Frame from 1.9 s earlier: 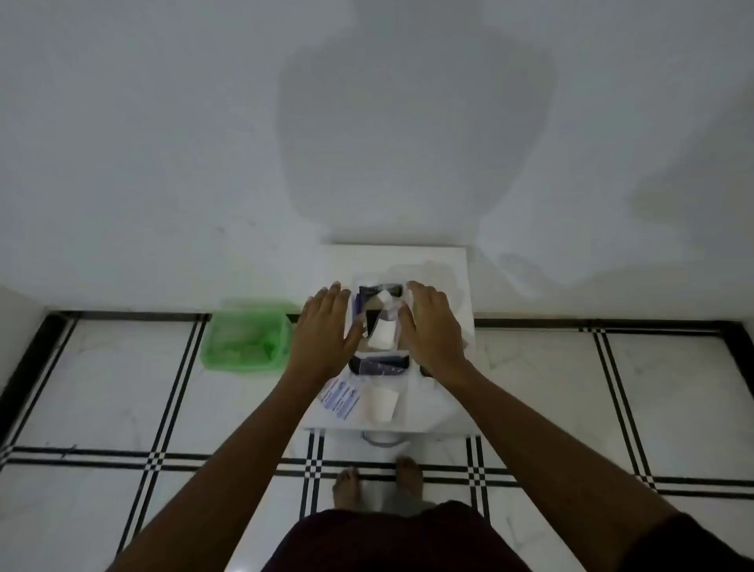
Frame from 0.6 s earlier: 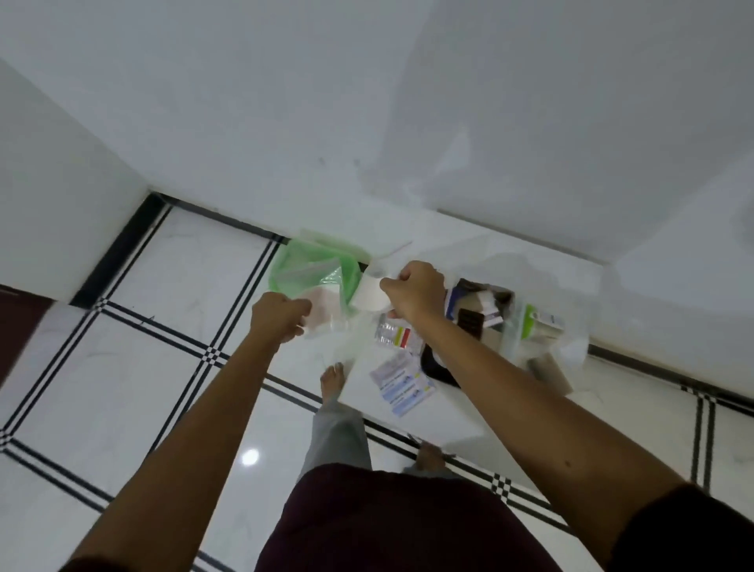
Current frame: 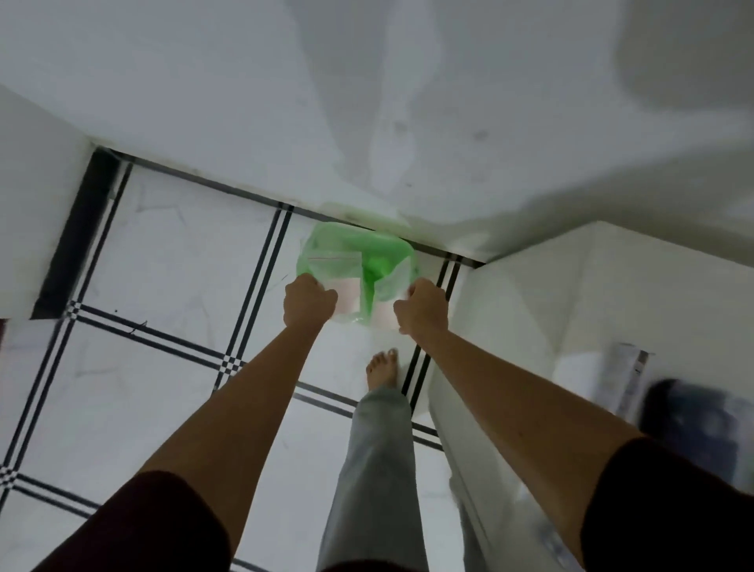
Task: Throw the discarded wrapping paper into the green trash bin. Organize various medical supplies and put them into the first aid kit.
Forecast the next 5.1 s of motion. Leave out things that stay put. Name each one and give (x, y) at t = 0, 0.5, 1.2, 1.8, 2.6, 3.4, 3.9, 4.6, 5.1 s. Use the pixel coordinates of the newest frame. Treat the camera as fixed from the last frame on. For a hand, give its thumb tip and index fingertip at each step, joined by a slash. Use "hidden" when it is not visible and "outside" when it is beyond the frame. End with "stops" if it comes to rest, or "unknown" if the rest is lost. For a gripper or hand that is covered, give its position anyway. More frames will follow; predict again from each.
clear and white wrapper: (389, 302) (378, 283) hidden hidden hidden hidden hidden hidden hidden
bunch of blue and white plasters: outside outside outside outside (620, 551) outside outside outside outside
brown bottle with green label: outside outside outside outside outside outside (723, 541) (716, 530) (716, 530)
long white ointment box: (624, 383) (624, 383) (624, 383) (624, 383) (624, 383) (624, 383) (624, 383) (624, 383) (646, 397)
left hand: (327, 299)/(324, 301) (337, 292)/(329, 284) (646, 541)/(621, 492) outside/(606, 541) (621, 566)/(605, 549) outside outside outside (667, 442)/(611, 401)
right hand: (404, 309)/(407, 302) (380, 303)/(386, 300) (706, 536)/(681, 493) outside outside outside outside outside outside

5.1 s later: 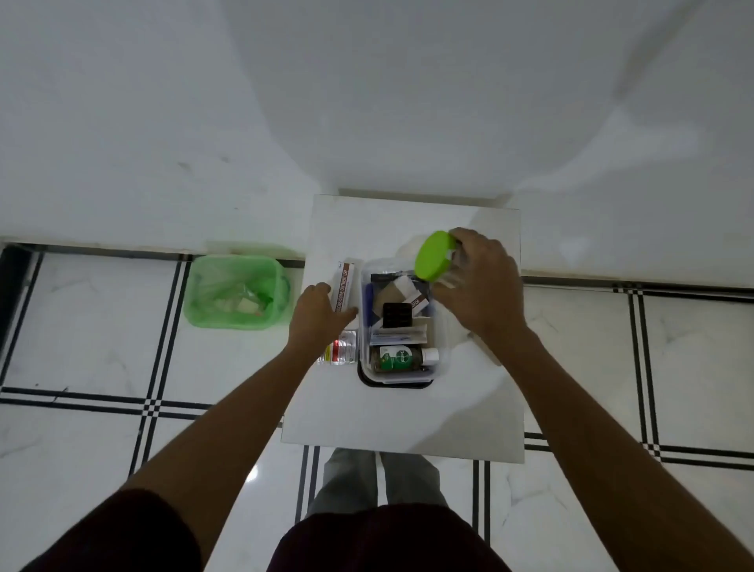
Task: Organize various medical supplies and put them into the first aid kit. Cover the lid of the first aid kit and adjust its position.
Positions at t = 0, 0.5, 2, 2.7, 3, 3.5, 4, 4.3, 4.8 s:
cotton swab jar with green lid: (443, 259) (398, 292) (408, 293) (408, 293) (408, 293) (408, 293) (371, 293) (386, 286) hidden
long white ointment box: (344, 287) (341, 275) (379, 317) (379, 317) (379, 317) (379, 317) (340, 317) (354, 313) hidden
silver blister pack with red and yellow stripe: (339, 348) (339, 348) (338, 349) (373, 345) (411, 353) (406, 357) (368, 356) (387, 350) hidden
tan bandage roll: (485, 347) (485, 347) (484, 317) (415, 328) (417, 327) (417, 327) (376, 325) (391, 318) hidden
clear plastic first aid box: (398, 322) (398, 322) (398, 322) (398, 322) (398, 322) (401, 322) (366, 320) (380, 314) (363, 324)
black lid with first aid label: (397, 335) (397, 335) (397, 335) (397, 335) (397, 335) (397, 335) (400, 337) (453, 323) (409, 318)
left hand: (357, 310)/(331, 298) (349, 293)/(336, 297) (338, 372)/(326, 330) (359, 347)/(363, 349) (412, 352)/(423, 328) (366, 339)/(371, 317) (323, 343)/(331, 317) (336, 336)/(344, 310) (356, 312)/(361, 319)
right hand: (435, 285)/(450, 240) (416, 303)/(408, 283) (476, 335)/(486, 308) (431, 337)/(430, 311) (431, 351)/(430, 336) (443, 341)/(453, 332) (420, 345)/(431, 353) (468, 312)/(479, 306) (359, 334)/(365, 320)

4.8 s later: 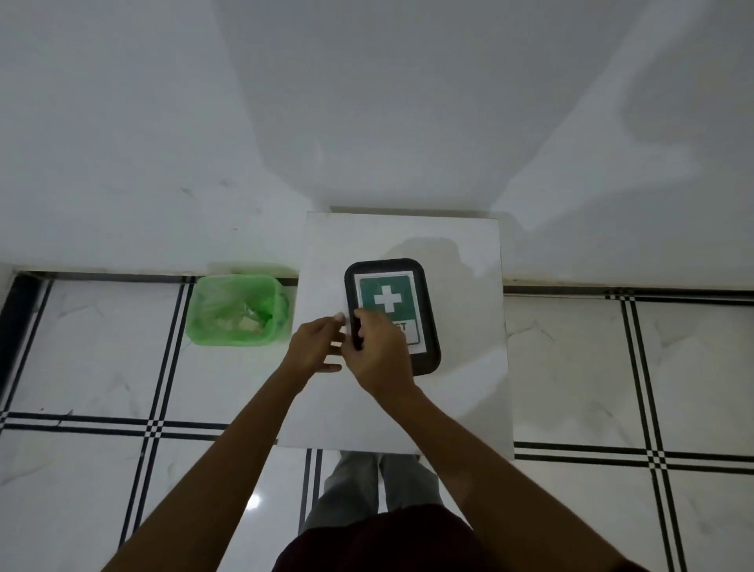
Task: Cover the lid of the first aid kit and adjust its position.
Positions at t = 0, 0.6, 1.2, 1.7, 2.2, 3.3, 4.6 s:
clear plastic first aid box: (351, 326) (384, 318) (387, 322) (385, 324) (385, 319) stops
left hand: (344, 315)/(350, 323) (348, 306)/(345, 297) (352, 315)/(339, 301) (350, 317)/(352, 334) (351, 314)/(355, 331) (342, 287)/(340, 307) (352, 275)/(336, 262)
right hand: (347, 335)/(352, 322) (421, 309)/(423, 316) (420, 317)/(425, 319) (411, 313)/(422, 322) (414, 312)/(422, 323) (427, 290)/(426, 309) (421, 278)/(427, 281)

